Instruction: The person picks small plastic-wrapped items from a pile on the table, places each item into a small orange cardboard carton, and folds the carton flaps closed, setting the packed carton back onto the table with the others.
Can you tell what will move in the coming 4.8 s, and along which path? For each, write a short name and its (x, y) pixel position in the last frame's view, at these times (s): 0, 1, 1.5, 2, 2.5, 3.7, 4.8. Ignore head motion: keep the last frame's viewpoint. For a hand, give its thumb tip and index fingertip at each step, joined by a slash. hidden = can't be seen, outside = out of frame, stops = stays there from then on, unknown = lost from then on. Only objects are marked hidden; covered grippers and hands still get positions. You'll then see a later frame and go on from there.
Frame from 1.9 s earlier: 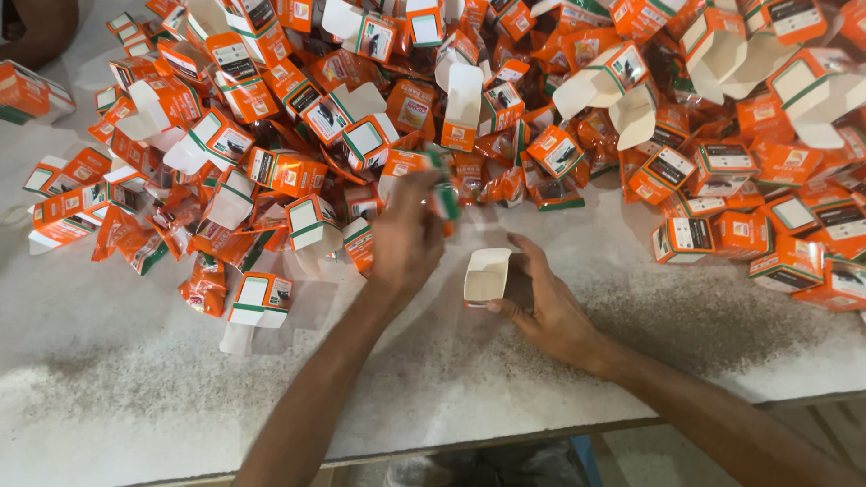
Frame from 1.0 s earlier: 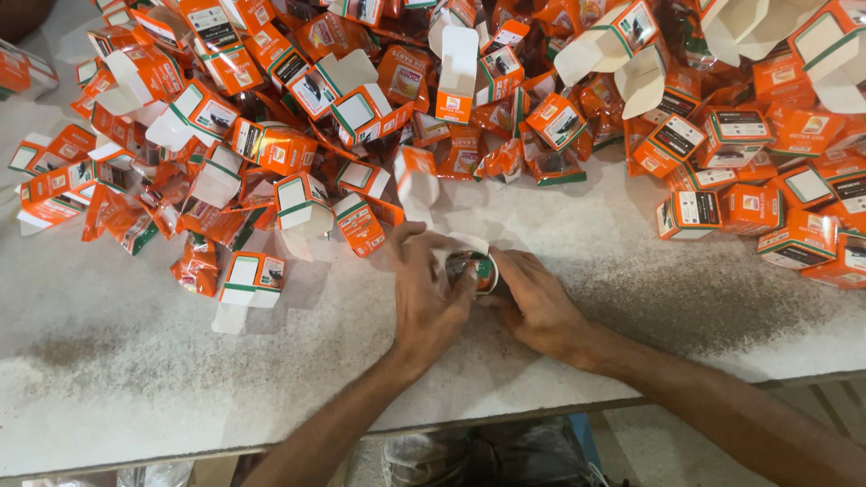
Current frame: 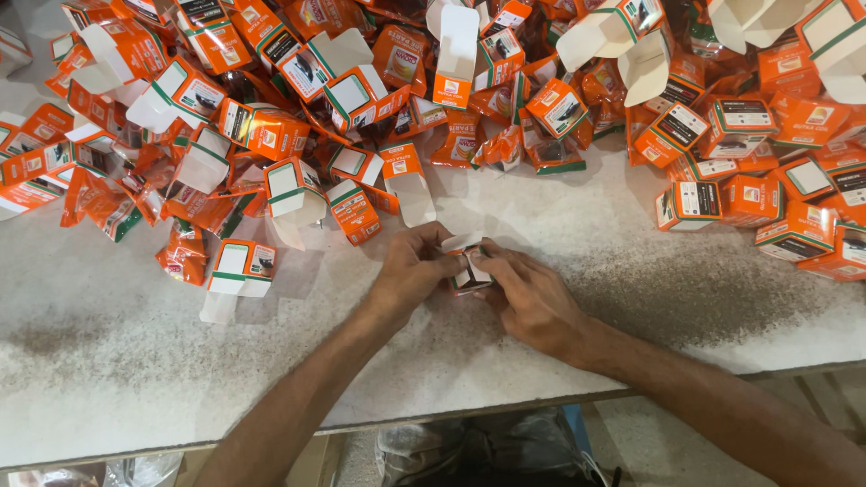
small orange carton: (468, 266) (510, 235) (609, 171) stops
small orange carton: (294, 191) (294, 191) (480, 274) (503, 257) (485, 270) (480, 270) (481, 279)
orange plastic-wrapped item: (498, 147) (498, 147) (498, 147) (492, 155) (484, 265) (484, 266) hidden
left hand: (463, 260)/(461, 253) (422, 268)/(419, 233) (474, 299)/(464, 240) (483, 184)/(498, 149) (473, 289)/(483, 271) (469, 259)/(466, 259) (465, 310)/(468, 304)
right hand: (489, 295)/(476, 257) (527, 264)/(510, 244) (508, 278)/(475, 259) (500, 287)/(514, 240) (494, 299)/(496, 254) (495, 302)/(492, 270) (498, 308)/(482, 275)

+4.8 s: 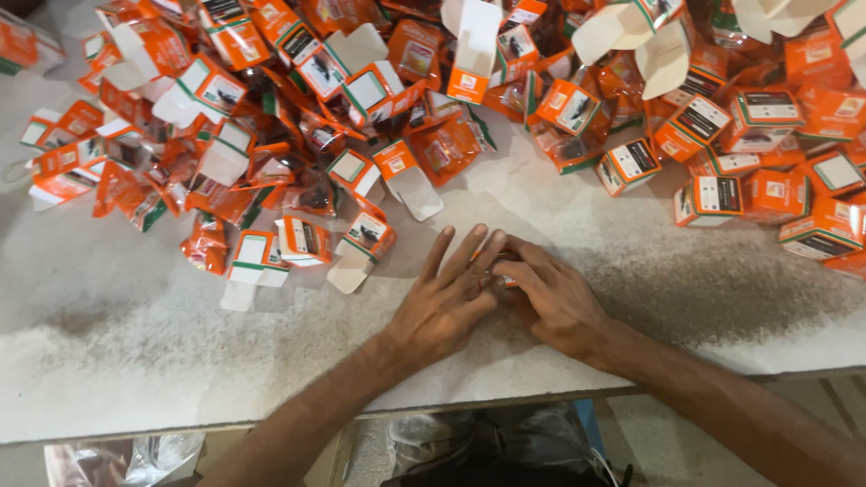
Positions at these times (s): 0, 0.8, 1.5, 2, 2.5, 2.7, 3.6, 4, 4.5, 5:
small orange carton: (498, 271) (701, 214) stops
small orange carton: (367, 238) (529, 243) (498, 262) (491, 262) (486, 259) (488, 263) (497, 269) (571, 219) (639, 214) (646, 218)
small orange carton: (401, 168) (401, 168) (401, 168) (401, 168) (401, 168) (401, 168) (401, 168) (401, 168) (401, 168) (382, 174)
small orange carton: (568, 107) (568, 107) (568, 107) (568, 107) (568, 107) (568, 107) (568, 107) (568, 107) (588, 108) (732, 154)
orange plastic-wrapped item: (448, 145) (453, 127) (496, 263) (487, 265) (480, 258) (486, 264) hidden hidden hidden hidden
left hand: (482, 301)/(485, 295) (458, 164)/(465, 126) (479, 285)/(499, 266) (492, 258)/(481, 238) (487, 260)/(482, 250) (475, 253)/(475, 251) (486, 301)/(491, 282) (472, 281)/(474, 253) (586, 136)/(598, 79) (405, 204)/(417, 161)
right hand: (515, 300)/(500, 266) (516, 277)/(539, 210) (516, 288)/(510, 228) (503, 291)/(511, 232) (509, 295)/(500, 250) (503, 296)/(498, 263) (506, 295)/(513, 243) (551, 248)/(568, 197) (597, 224)/(634, 175) (662, 194)/(726, 137)

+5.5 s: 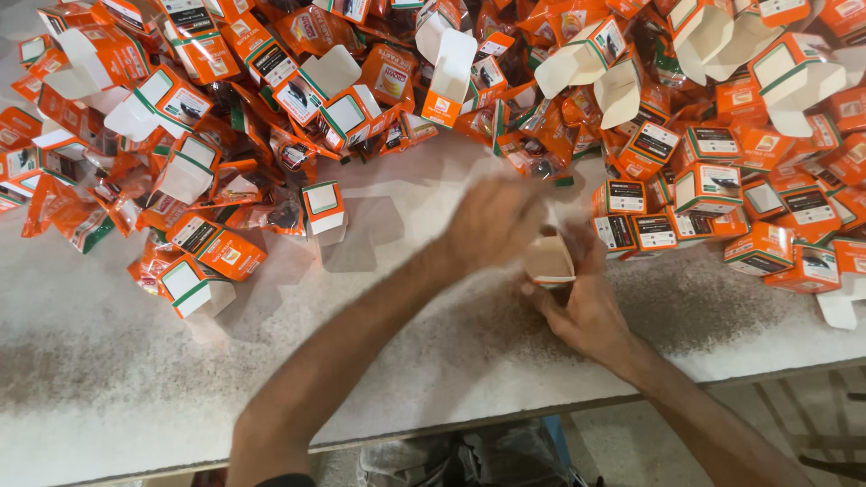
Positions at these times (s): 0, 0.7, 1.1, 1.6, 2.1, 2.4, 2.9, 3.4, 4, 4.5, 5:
small orange carton: (548, 260) (465, 276) (448, 275) (439, 263) (438, 273) (435, 272) (446, 282) (450, 285) (483, 240) (582, 181) (582, 181)
small orange carton: (322, 207) (322, 207) (322, 207) (322, 207) (322, 207) (322, 207) (322, 207) (322, 207) (322, 207) (455, 266) (460, 276)
orange plastic-wrapped item: (539, 158) (397, 240) (441, 277) (436, 263) (434, 272) (433, 274) (447, 288) hidden hidden hidden hidden
orange plastic-wrapped item: (281, 216) (281, 216) (281, 216) (281, 216) (281, 216) (281, 216) (281, 216) (281, 216) (281, 216) (281, 216) (434, 276)
left hand: (540, 217)/(554, 197) (415, 260)/(400, 236) (440, 306)/(449, 271) (432, 264)/(409, 234) (434, 261)/(424, 260) (430, 269)/(423, 266) (437, 265)/(431, 270) (445, 307)/(450, 277) (402, 292)/(397, 264) (337, 261)/(354, 224) (408, 297)/(419, 283)
right hand: (526, 289)/(561, 228) (484, 307)/(480, 259) (461, 306)/(451, 258) (462, 299)/(454, 254) (466, 300)/(465, 243) (481, 312)/(438, 258) (463, 314)/(448, 271) (465, 307)/(473, 274) (492, 278)/(487, 247) (452, 302)/(453, 243) (455, 305)/(453, 259)

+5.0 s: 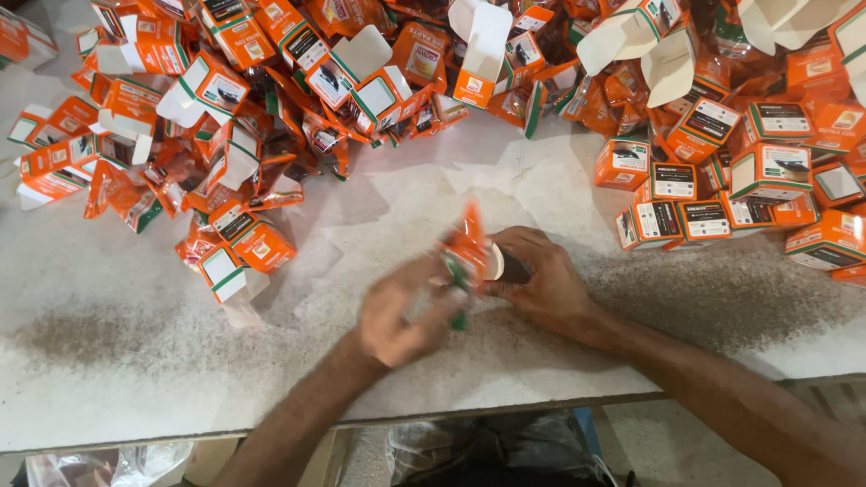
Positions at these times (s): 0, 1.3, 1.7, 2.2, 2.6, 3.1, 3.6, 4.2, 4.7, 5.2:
small orange carton: (490, 261) (475, 254) (480, 259) (482, 258) (483, 248) (578, 154) stops
small orange carton: (380, 99) (380, 99) (380, 99) (380, 99) (380, 99) (475, 177) (495, 233) (485, 249) (494, 244) (491, 244)
orange plastic-wrapped item: (440, 114) (440, 114) (440, 114) (440, 114) (440, 114) (440, 114) (448, 121) (434, 226) (490, 242) (494, 244)
left hand: (436, 281)/(448, 267) (461, 240)/(462, 238) (475, 284)/(486, 246) (474, 286)/(476, 269) (462, 282)/(478, 258) (470, 195)/(468, 168) (456, 161)/(468, 127) (441, 247)/(432, 217) (485, 270)/(492, 229) (487, 244)/(483, 229)
right hand: (485, 290)/(484, 243) (491, 282)/(484, 247) (493, 281)/(509, 242) (485, 281)/(502, 244) (507, 275)/(500, 254) (507, 247)/(501, 199) (491, 266)/(499, 215) (486, 288)/(493, 240) (488, 280)/(501, 223) (489, 272)/(498, 216)

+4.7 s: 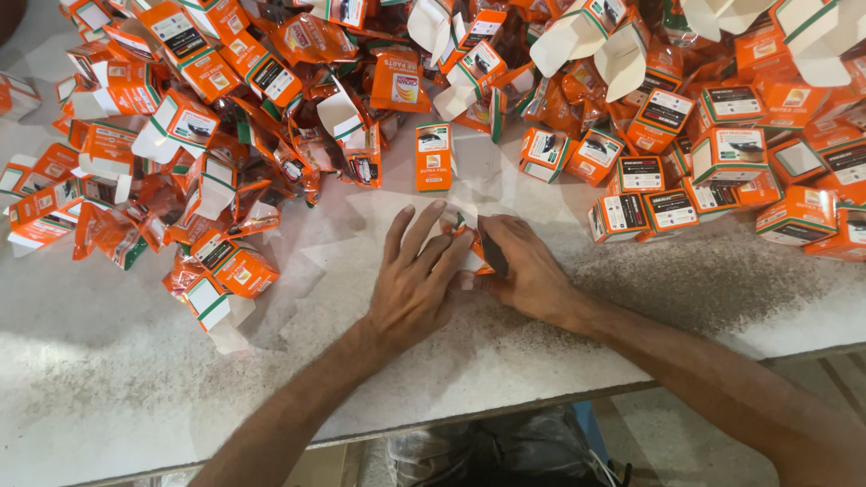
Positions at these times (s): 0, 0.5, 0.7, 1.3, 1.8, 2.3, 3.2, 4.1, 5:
small orange carton: (470, 248) (466, 248) (459, 242) (459, 249) (463, 255) (473, 254) (611, 79) stops
small orange carton: (434, 157) (434, 157) (434, 157) (434, 157) (434, 157) (434, 157) (428, 156) (467, 251) (455, 243)
orange plastic-wrapped item: (363, 161) (363, 161) (363, 161) (363, 161) (363, 161) (363, 161) (363, 161) (453, 263) (459, 242)
left hand: (463, 274)/(465, 234) (465, 248)/(459, 234) (458, 238)/(436, 208) (445, 234)/(449, 238) (454, 278)/(460, 247) (450, 276)/(453, 264) (454, 177)/(433, 154) (430, 272)/(434, 251) (459, 230)/(455, 224)
right hand: (471, 283)/(477, 227) (472, 276)/(474, 220) (471, 276)/(475, 216) (479, 273)/(464, 238) (477, 278)/(480, 244) (478, 281)/(473, 235) (492, 234)/(527, 161) (474, 277)/(476, 227) (475, 272)/(471, 222)

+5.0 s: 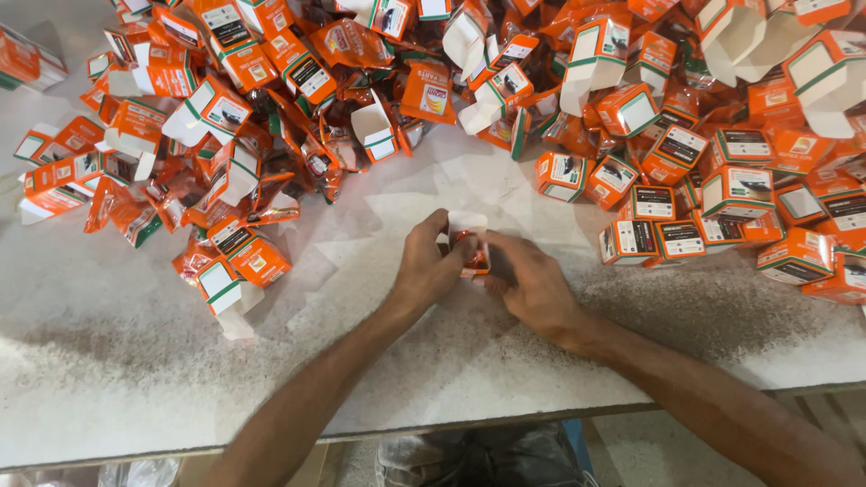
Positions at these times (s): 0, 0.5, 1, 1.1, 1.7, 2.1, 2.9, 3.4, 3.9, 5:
small orange carton: (470, 250) (469, 252) (477, 253) (476, 254) (591, 134) stops
small orange carton: (226, 287) (226, 287) (226, 287) (226, 287) (236, 259) (475, 237) (465, 261) stops
small orange carton: (249, 250) (249, 250) (249, 250) (249, 250) (245, 225) (264, 188) (305, 108) stops
orange plastic-wrapped item: (275, 208) (275, 208) (275, 208) (275, 208) (275, 208) (275, 208) (315, 210) (433, 282) (471, 266) (468, 261)
left hand: (470, 240)/(465, 235) (466, 245)/(464, 233) (472, 278)/(474, 258) (467, 285)/(472, 269) (268, 268)/(281, 232) (456, 289)/(453, 241) (325, 223)/(319, 190) (435, 302)/(413, 290) (470, 295)/(475, 263) (461, 251)/(462, 236)
right hand: (482, 282)/(483, 233) (486, 281)/(484, 248) (488, 279)/(486, 246) (494, 282)/(484, 259) (485, 263)/(493, 221) (494, 267)/(488, 212) (466, 295)/(474, 230) (471, 295)/(481, 228) (485, 296)/(486, 248) (484, 286)/(478, 254)

